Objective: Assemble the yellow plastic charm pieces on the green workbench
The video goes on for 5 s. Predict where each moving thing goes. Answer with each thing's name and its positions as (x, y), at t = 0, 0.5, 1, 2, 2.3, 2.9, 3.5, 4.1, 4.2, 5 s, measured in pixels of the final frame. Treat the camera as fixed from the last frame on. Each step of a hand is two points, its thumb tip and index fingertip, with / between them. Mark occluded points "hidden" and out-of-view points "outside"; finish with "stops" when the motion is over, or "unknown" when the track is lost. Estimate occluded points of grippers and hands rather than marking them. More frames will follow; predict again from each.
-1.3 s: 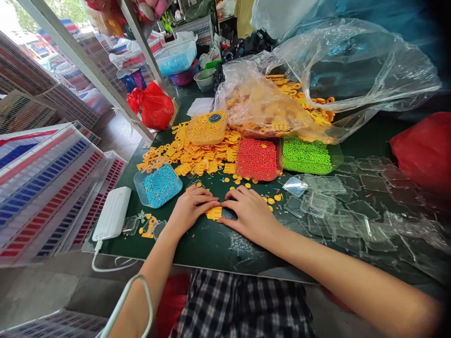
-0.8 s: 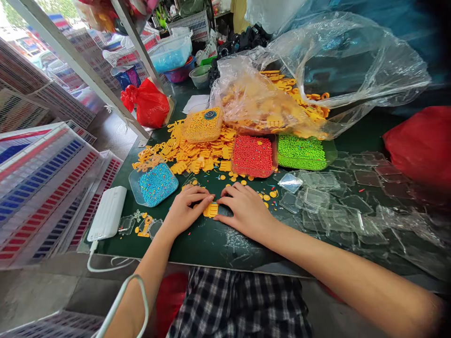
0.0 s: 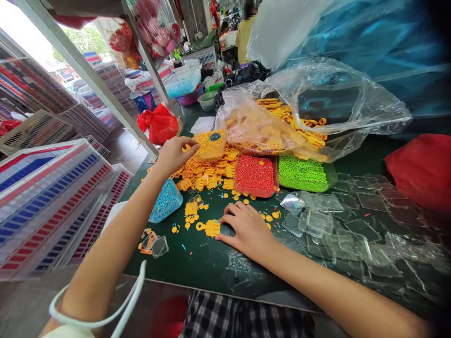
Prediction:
left hand: (200, 146)/(199, 148) (212, 153)/(212, 154) (216, 158)/(217, 162) (217, 222)/(220, 223) (212, 215)/(216, 214) (210, 213)/(215, 212) (219, 130)/(217, 132) (267, 183)/(264, 181) (268, 182)/(264, 181) (214, 226)/(214, 227)
right hand: (217, 238)/(222, 226) (215, 239)/(221, 225) (215, 239)/(219, 222) (216, 234)/(221, 228) (216, 234)/(223, 227) (212, 238)/(220, 235) (208, 238)/(222, 232) (217, 227)/(224, 228) (219, 226)/(225, 227) (225, 236)/(226, 237)

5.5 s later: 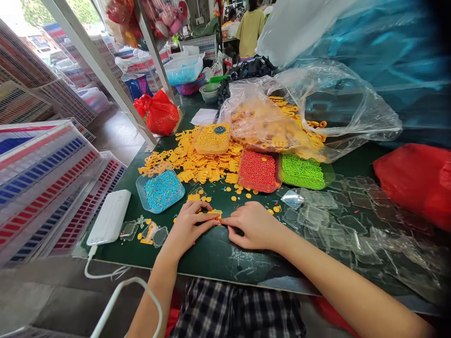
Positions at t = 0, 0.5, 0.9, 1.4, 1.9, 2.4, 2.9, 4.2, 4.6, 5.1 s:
left hand: (217, 220)/(221, 217) (213, 215)/(215, 216) (217, 220)/(218, 219) (219, 216)/(218, 220) (263, 164)/(256, 157) (213, 215)/(213, 215) (208, 212)/(211, 209) (211, 216)/(213, 218) (213, 214)/(212, 220) (216, 212)/(211, 221)
right hand: (230, 229)/(225, 229) (227, 228)/(228, 229) (222, 227)/(227, 225) (220, 226)/(228, 226) (230, 225)/(238, 225) (225, 227)/(227, 214) (220, 226)/(220, 211) stops

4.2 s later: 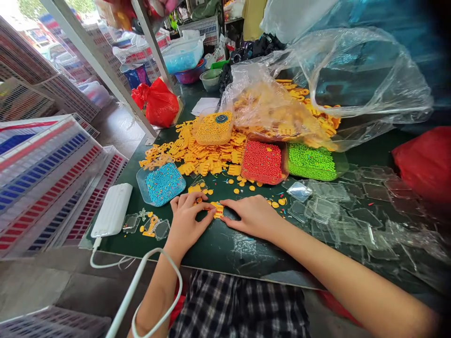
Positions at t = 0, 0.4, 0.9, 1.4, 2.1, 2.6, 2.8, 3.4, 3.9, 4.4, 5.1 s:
left hand: (213, 209)/(214, 211) (214, 207)/(213, 213) (218, 204)/(212, 214) (215, 207)/(213, 213) (215, 212)/(215, 216) (214, 213)/(213, 219) (215, 212)/(212, 218) (214, 209)/(211, 214) (244, 178)/(236, 179) (323, 156)/(315, 157) (317, 168)/(313, 168)
right hand: (222, 218)/(222, 204) (222, 217)/(222, 204) (221, 218)/(223, 205) (222, 218)/(223, 205) (222, 218)/(223, 204) (222, 217)/(223, 204) (222, 217)/(223, 205) (222, 216)/(226, 208) (222, 216)/(226, 207) (223, 216)/(225, 206) (223, 217)/(228, 212)

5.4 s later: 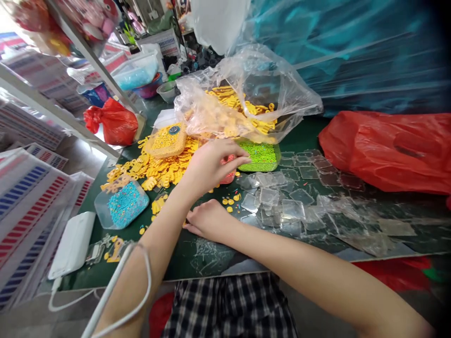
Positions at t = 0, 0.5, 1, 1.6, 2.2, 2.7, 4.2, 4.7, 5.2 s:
left hand: (249, 159)/(247, 162) (174, 228)/(179, 227) (177, 229)/(183, 225) (173, 226)/(179, 224) (182, 205)/(187, 202) (274, 177)/(264, 168) (159, 232)/(160, 212) (176, 228)/(171, 204) (174, 228)/(178, 209)
right hand: (184, 227)/(192, 218) (183, 231)/(188, 227) (181, 229)/(194, 229) (183, 230)/(191, 229) (174, 244)/(193, 238) (167, 313)/(183, 266) (165, 215)/(180, 219) (162, 221)/(177, 223) (176, 222)/(176, 210)

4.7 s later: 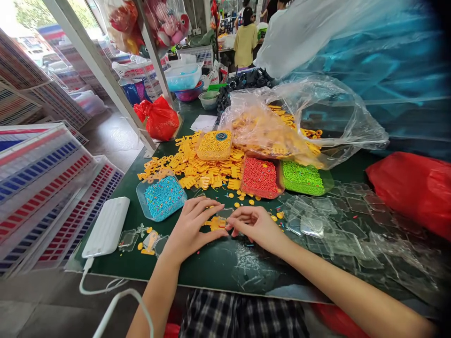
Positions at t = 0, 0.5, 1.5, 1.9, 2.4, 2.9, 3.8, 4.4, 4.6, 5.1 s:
yellow slotted charm piece: (216, 223) (216, 223) (218, 224) (218, 224) (219, 224) (220, 225) (251, 193) hidden hidden hidden
clear plastic cover: (224, 219) (219, 220) (220, 223) (220, 224) (221, 224) (221, 225) (252, 194) hidden hidden hidden
left hand: (225, 231)/(225, 206) (220, 231)/(223, 211) (217, 229)/(218, 206) (216, 218)/(221, 211) (220, 230)/(222, 218) (220, 230)/(220, 217) (216, 223)/(217, 200) (224, 235)/(230, 237) (231, 246)/(236, 249) (228, 234)/(233, 235)
right hand: (222, 221)/(227, 226) (226, 225)/(224, 213) (225, 232)/(223, 219) (222, 232)/(221, 219) (225, 231)/(222, 218) (225, 231)/(222, 218) (241, 188)/(247, 186) (235, 149)/(233, 141) (226, 175)/(224, 173) (234, 171)/(226, 163)

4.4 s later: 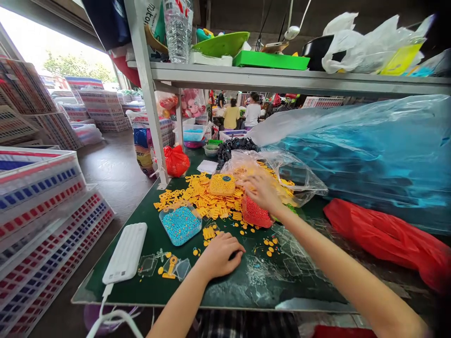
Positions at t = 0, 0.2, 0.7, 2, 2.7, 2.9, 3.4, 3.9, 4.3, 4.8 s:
left hand: (240, 253)/(244, 255) (246, 262)/(250, 265) (242, 254)/(245, 255) (238, 243)/(241, 248) (237, 240)/(238, 245) (236, 238)/(237, 243) (236, 240)/(237, 244) (241, 244)/(241, 247) (242, 244)/(242, 248) (245, 248)/(244, 252)
right hand: (244, 187)/(241, 182) (236, 206)/(234, 205) (240, 204)/(233, 198) (254, 235)/(247, 228) (247, 237)/(250, 227) (245, 242)/(246, 233) (244, 234)/(247, 221) (250, 238)/(250, 237) (253, 243)/(257, 245) (256, 243)/(256, 245)

